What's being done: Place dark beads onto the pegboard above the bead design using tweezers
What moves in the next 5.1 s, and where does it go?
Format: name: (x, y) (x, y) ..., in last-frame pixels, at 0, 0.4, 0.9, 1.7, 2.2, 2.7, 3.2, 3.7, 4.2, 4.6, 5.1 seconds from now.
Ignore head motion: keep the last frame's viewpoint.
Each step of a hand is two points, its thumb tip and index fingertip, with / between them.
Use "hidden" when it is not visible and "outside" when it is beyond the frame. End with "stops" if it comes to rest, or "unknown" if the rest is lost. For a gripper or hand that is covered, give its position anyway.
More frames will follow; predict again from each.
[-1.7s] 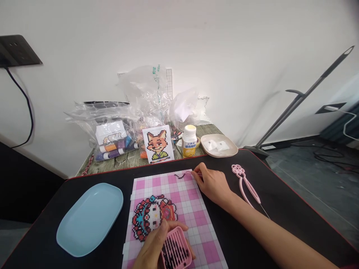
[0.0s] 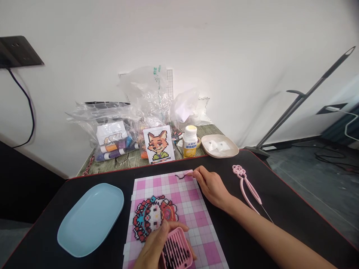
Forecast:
pink grooved bead tray: (177, 250) (177, 251) (177, 251) (166, 236) (167, 237) (168, 238) (168, 237) (168, 237) (168, 237) (171, 242) (172, 246)
small pink tweezers: (191, 174) (191, 173) (192, 174) (184, 207) (180, 222) (179, 221) (180, 221) (179, 222) (180, 220) (195, 172) (195, 172)
left hand: (165, 219)/(185, 230) (166, 223)/(184, 230) (165, 220)/(185, 231) (156, 211)/(172, 214) (156, 210)/(173, 214) (157, 210)/(176, 213) (157, 210)/(175, 213) (157, 210)/(176, 214) (158, 210)/(176, 214) (159, 213)/(175, 214) (162, 215)/(180, 223)
right hand: (194, 171)/(192, 177) (194, 171)/(193, 179) (193, 171)/(193, 178) (187, 209)/(183, 206) (182, 224)/(179, 223) (181, 224)/(180, 222) (182, 225)/(180, 223) (182, 225)/(180, 224) (183, 222)/(181, 220) (196, 174)/(197, 174) (196, 173)/(198, 175)

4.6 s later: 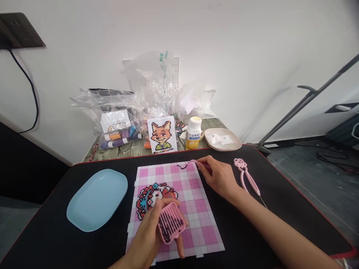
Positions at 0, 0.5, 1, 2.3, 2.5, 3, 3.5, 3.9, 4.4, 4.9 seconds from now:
left hand: (161, 197)/(175, 199) (163, 199)/(180, 207) (164, 200)/(179, 211) (163, 197)/(182, 205) stops

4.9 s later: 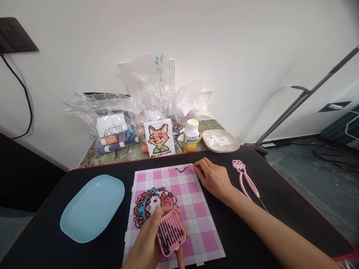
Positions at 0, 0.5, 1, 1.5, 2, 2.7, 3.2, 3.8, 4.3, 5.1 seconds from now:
pink grooved bead tray: (171, 233) (171, 233) (171, 233) (170, 233) (166, 226) (164, 221) (164, 222) (165, 221) (164, 222) (166, 224)
small pink tweezers: (194, 166) (194, 166) (194, 166) (194, 165) (192, 171) (182, 207) (178, 213) (178, 212) (181, 208) (190, 178)
left hand: (161, 204)/(178, 212) (161, 204)/(178, 215) (160, 204)/(177, 213) (160, 204)/(178, 213) (154, 200)/(172, 206) (154, 199)/(171, 198) (153, 199)/(171, 203) (154, 198)/(171, 201) (154, 198)/(172, 201) (156, 200)/(174, 202)
right hand: (195, 166)/(196, 168) (194, 166)/(196, 167) (194, 167)/(196, 168) (195, 166)/(196, 167) (193, 173)/(192, 171) (182, 211)/(179, 206) (180, 216)/(177, 212) (180, 215)/(179, 213) (183, 211)/(180, 207) (191, 178)/(191, 179)

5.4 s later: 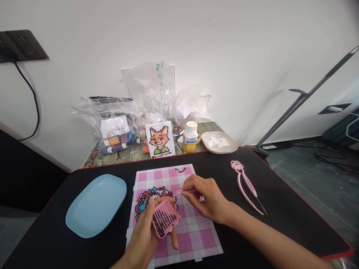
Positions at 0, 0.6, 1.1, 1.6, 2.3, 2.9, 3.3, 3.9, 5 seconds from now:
small pink tweezers: (186, 191) (191, 185) (196, 165) (195, 166) (195, 165) (195, 164) (195, 166) stops
left hand: (156, 197)/(171, 199) (155, 196)/(172, 199) (159, 199)/(173, 198) (161, 200)/(171, 193) (161, 201)/(171, 195) (161, 201)/(170, 193) (161, 201)/(171, 194) (159, 199)/(172, 194) (157, 197)/(174, 200)
right hand: (184, 194)/(183, 193) (187, 186)/(187, 186) (194, 165)/(196, 167) (194, 166)/(196, 167) (195, 165)/(197, 167) (196, 164)/(198, 166) (194, 166)/(196, 167) stops

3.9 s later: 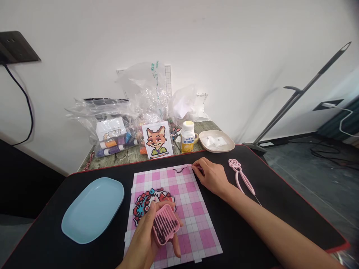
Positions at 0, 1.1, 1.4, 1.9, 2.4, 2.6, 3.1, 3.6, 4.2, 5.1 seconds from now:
small pink tweezers: (193, 166) (193, 167) (193, 167) (193, 167) (192, 167) (192, 167) (189, 182) (175, 212) (174, 212) (194, 165)
left hand: (156, 201)/(170, 195) (155, 199)/(173, 202) (155, 199)/(172, 200) (154, 200)/(172, 201) (154, 200)/(173, 204) (154, 200)/(173, 204) (155, 200)/(171, 203) (155, 200)/(171, 202) (158, 200)/(171, 200) (156, 202)/(171, 202)
right hand: (193, 166)/(195, 167) (193, 167)/(195, 169) (192, 167)/(195, 168) (193, 167)/(195, 168) (193, 167)/(195, 168) (193, 167)/(195, 168) (188, 184)/(186, 183) (178, 215)/(176, 212) (177, 215)/(173, 209) (194, 166)/(195, 167)

